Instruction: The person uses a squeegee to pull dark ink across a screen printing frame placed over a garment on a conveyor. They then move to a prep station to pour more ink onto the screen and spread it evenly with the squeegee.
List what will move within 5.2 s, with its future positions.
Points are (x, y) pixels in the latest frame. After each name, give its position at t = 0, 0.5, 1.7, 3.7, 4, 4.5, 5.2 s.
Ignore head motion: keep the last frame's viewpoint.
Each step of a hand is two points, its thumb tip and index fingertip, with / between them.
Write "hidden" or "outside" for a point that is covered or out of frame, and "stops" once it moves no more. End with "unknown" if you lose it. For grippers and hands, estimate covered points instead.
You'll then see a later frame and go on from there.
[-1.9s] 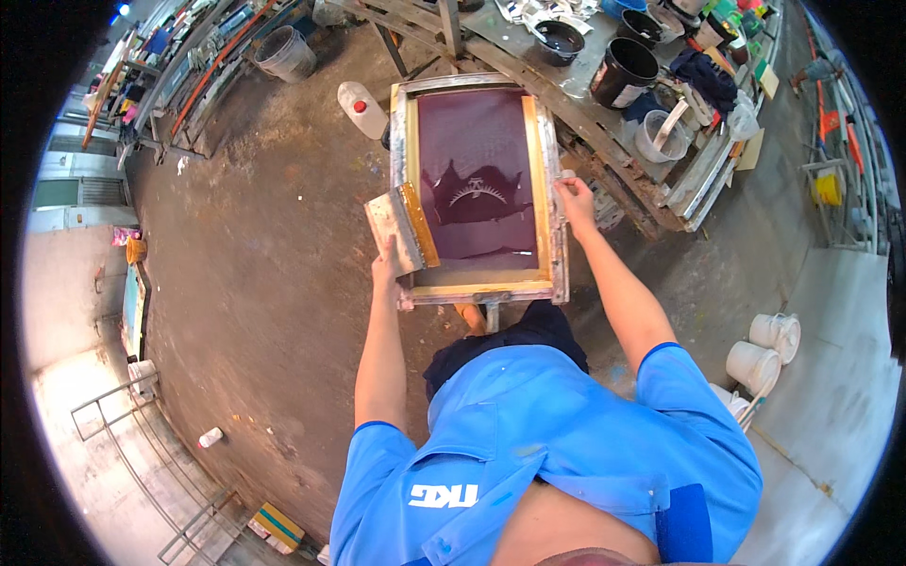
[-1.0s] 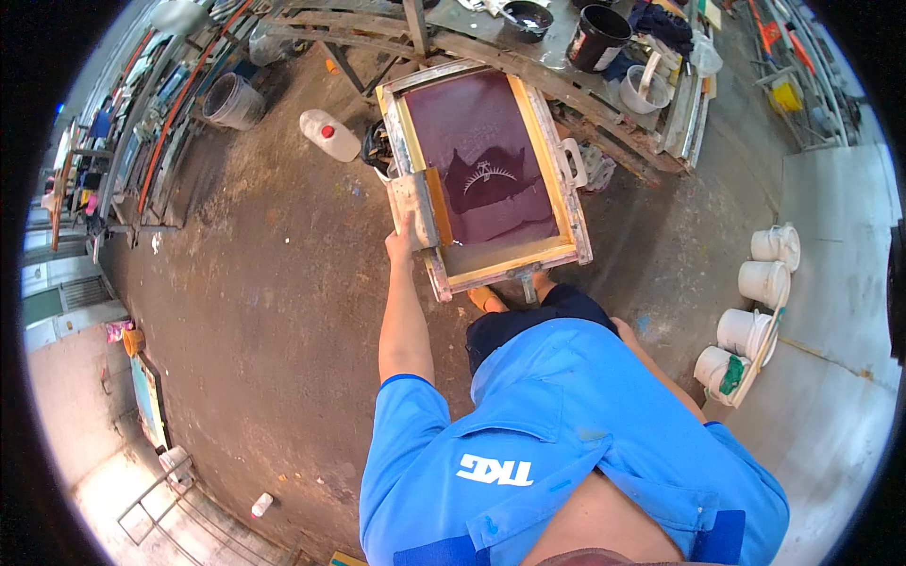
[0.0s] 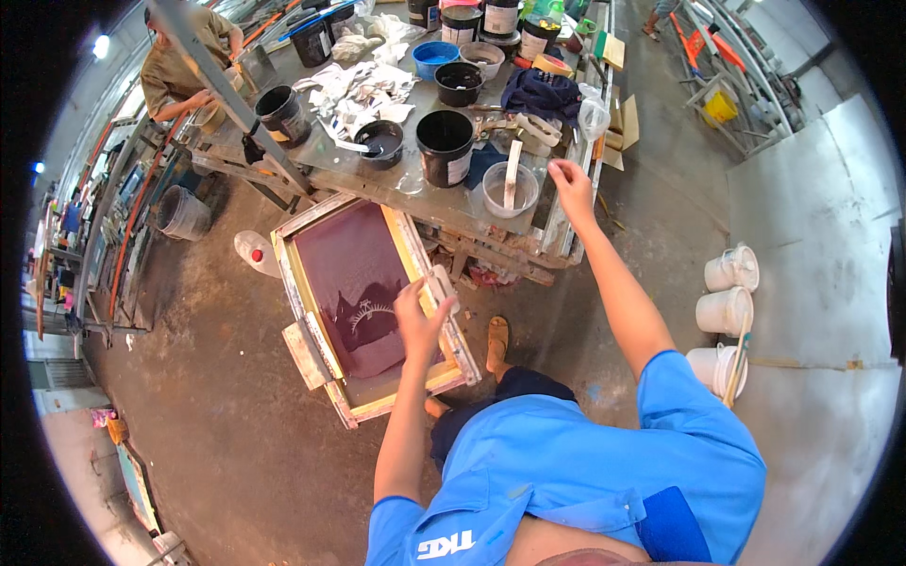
wooden squeegee with amber blade: (310, 352) (310, 352) (310, 352) (344, 344) (338, 306) (343, 322) (394, 352)
clear plastic cup with stirring stick: (510, 190) (514, 190) (409, 451) (336, 482) (332, 489) (334, 487) (334, 452)
left hand: (452, 300)/(423, 279) (517, 222)/(479, 188) (430, 467)/(391, 442) (360, 486)/(328, 477) (356, 492)/(326, 487) (360, 490)/(329, 482) (362, 465)/(328, 446)
right hand: (549, 166)/(553, 165) (530, 169)/(523, 164) (341, 431)/(306, 401) (364, 343)/(353, 332) (353, 299)/(339, 295) (360, 315)/(345, 316) (403, 345)/(394, 333)

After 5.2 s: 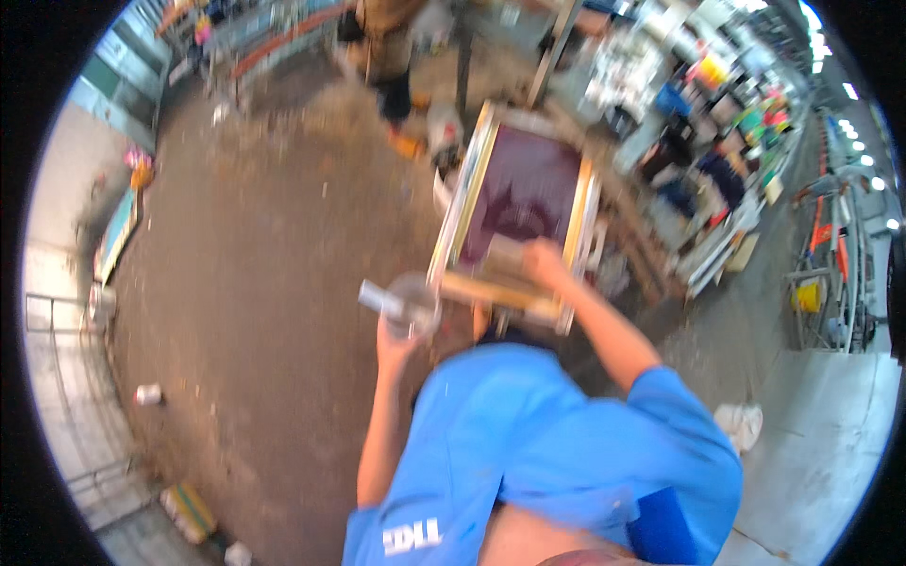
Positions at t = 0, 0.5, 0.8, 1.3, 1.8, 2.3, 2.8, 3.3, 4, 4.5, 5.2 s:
wooden squeegee with amber blade: (511, 266) (492, 248) (489, 263) (522, 252) (579, 234) (566, 235) (568, 233) (555, 236) (579, 217) (567, 219) (564, 211)
clear plastic cup with stirring stick: (411, 307) (416, 316) (419, 327) (456, 284) (523, 254) (502, 227) (482, 232) (462, 242) (498, 235) (478, 228) (453, 167)
left hand: (427, 337)/(397, 302) (437, 336)/(402, 310) (438, 346)/(404, 323) (462, 308)/(434, 273) (522, 282)/(501, 244) (516, 250)/(480, 212) (500, 251)/(461, 212) (478, 264)/(438, 226) (504, 266)/(473, 220) (488, 259)/(456, 208) (478, 207)/(425, 162)
right hand: (520, 266)/(520, 253) (495, 244)/(493, 228) (492, 257)/(489, 245) (539, 243)/(532, 231) (592, 265)/(615, 237) (577, 263)/(587, 238) (580, 254)/(577, 229) (577, 256)/(570, 233) (597, 245)/(608, 215) (585, 248)/(593, 218) (587, 224)/(586, 208)

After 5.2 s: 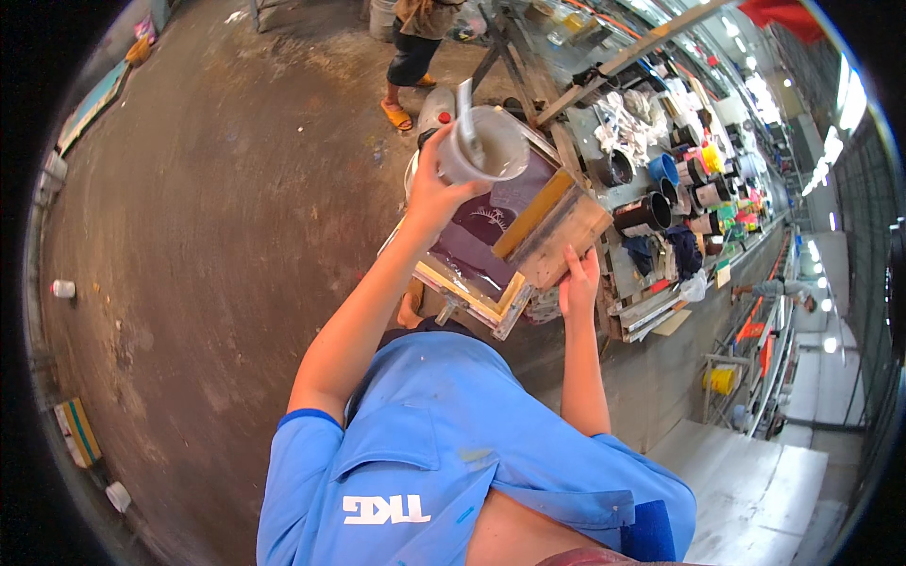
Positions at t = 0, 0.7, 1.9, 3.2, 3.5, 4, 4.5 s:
wooden squeegee with amber blade: (553, 229) (559, 259) (563, 239) (477, 220) (485, 193) (447, 236) (450, 252)
clear plastic cup with stirring stick: (481, 147) (512, 198) (491, 189) (350, 222) (345, 231) (335, 237) (355, 240)
left hand: (489, 192)/(456, 132) (518, 227)/(501, 175) (502, 222)/(477, 173) (365, 260)/(319, 216) (363, 269)/(316, 226) (355, 274)/(306, 235) (371, 278)/(325, 233)
right hand: (569, 249)/(571, 235) (571, 258)/(558, 262) (568, 252)/(548, 249) (491, 228)/(483, 211) (496, 202)/(488, 187) (457, 245)/(447, 230) (465, 254)/(452, 248)

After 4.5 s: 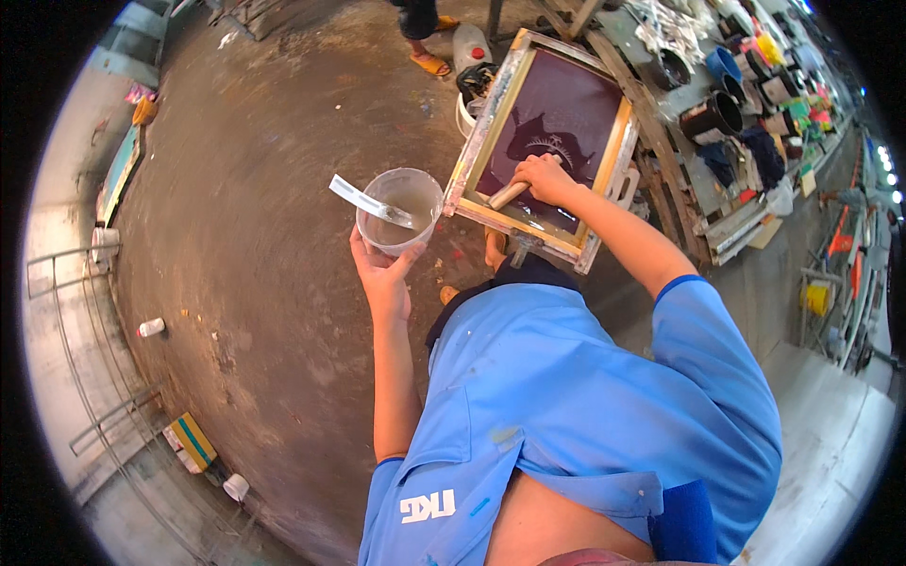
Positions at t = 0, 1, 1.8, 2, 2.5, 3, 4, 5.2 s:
wooden squeegee with amber blade: (515, 190) (531, 196) (672, 157) (677, 155) (669, 130) (660, 134) (650, 134) (614, 119)
clear plastic cup with stirring stick: (399, 211) (453, 232) (580, 159) (574, 142) (555, 119) (508, 124) (523, 136) (525, 168)
left hand: (424, 245)/(369, 212) (460, 257)/(432, 226) (582, 189)/(558, 140) (589, 170)/(556, 118) (578, 151)/(527, 92) (539, 154)/(476, 92) (542, 176)/(496, 114) (534, 210)/(498, 146)
right hand: (532, 188)/(516, 185) (533, 191)/(527, 185) (674, 198)/(710, 176) (673, 192)/(707, 166) (666, 170)/(685, 146) (659, 164)/(671, 145) (667, 175)/(687, 141) (639, 124)/(631, 113)

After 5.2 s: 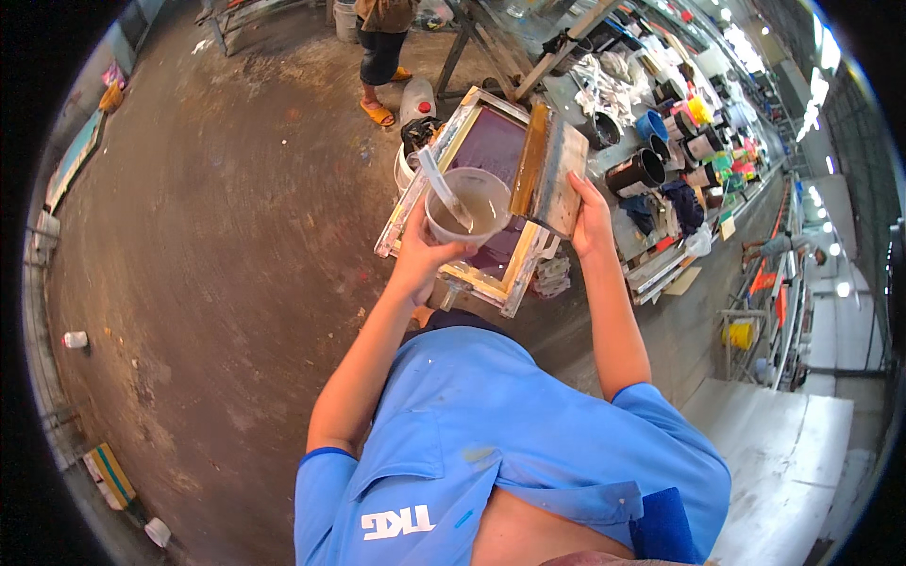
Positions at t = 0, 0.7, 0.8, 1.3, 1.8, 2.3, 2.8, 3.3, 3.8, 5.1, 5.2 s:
wooden squeegee with amber blade: (549, 170) (521, 237) (555, 220) (543, 236) (544, 191) (532, 240) (516, 249) (456, 256) (469, 259) (493, 233) (472, 240)
clear plastic cup with stirring stick: (467, 207) (433, 132) (413, 147) (359, 206) (359, 183) (349, 174) (369, 178) (353, 173) (345, 179) (328, 179) (328, 180)
left hand: (473, 245)/(444, 186) (450, 175)/(399, 120) (431, 192)/(381, 137) (377, 243)/(334, 199) (371, 218)/(335, 175) (356, 208)/(329, 165) (371, 211)/(346, 166) (358, 206)/(335, 163) (349, 212)/(325, 170) (336, 210)/(309, 170) (334, 211)/(308, 170)
right hand: (572, 174)/(565, 166) (553, 231)/(541, 221) (575, 230)/(560, 220) (537, 234)/(548, 239) (530, 205)/(544, 208) (517, 249)/(531, 252) (508, 262)/(519, 261) (463, 281)/(466, 256) (473, 287)/(480, 265) (482, 248)/(495, 243) (472, 266)/(481, 248)

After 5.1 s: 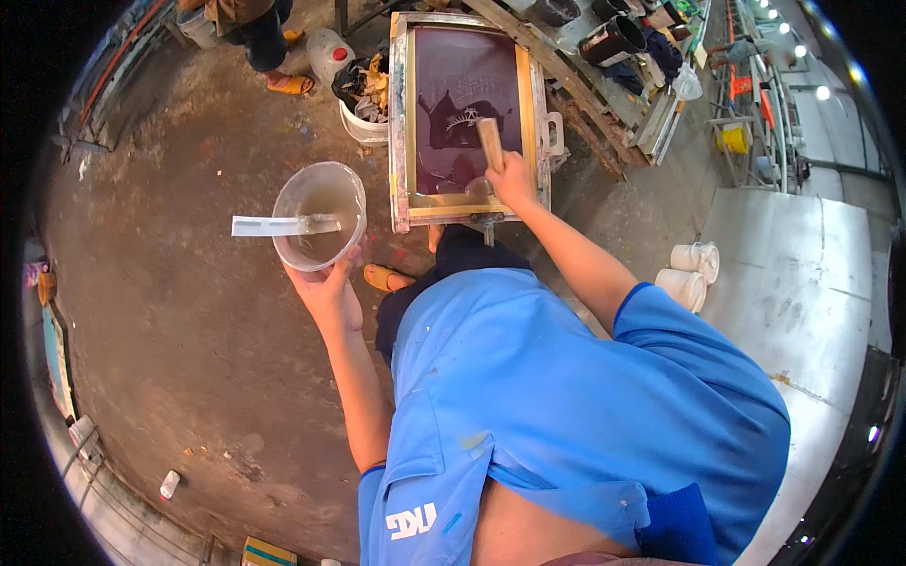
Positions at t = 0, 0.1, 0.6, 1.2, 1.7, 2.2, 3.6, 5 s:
wooden squeegee with amber blade: (491, 150) (477, 168) (480, 224) (491, 189) (464, 163) (489, 202) (462, 118) (444, 159)
clear plastic cup with stirring stick: (320, 218) (320, 219) (333, 224) (335, 256) (332, 243) (347, 224) (348, 222) (323, 255)
left hand: (353, 246)/(290, 221) (352, 247)/(290, 221) (366, 260)/(304, 224) (367, 295)/(303, 252) (368, 282)/(302, 237) (383, 261)/(315, 212) (387, 261)/(313, 219) (361, 293)/(289, 246)
right hand: (489, 170)/(497, 159) (489, 193)/(489, 172) (500, 248)/(488, 223) (513, 212)/(505, 191) (477, 177)/(468, 158) (502, 217)/(494, 197) (487, 126)/(470, 115) (460, 173)/(452, 156)

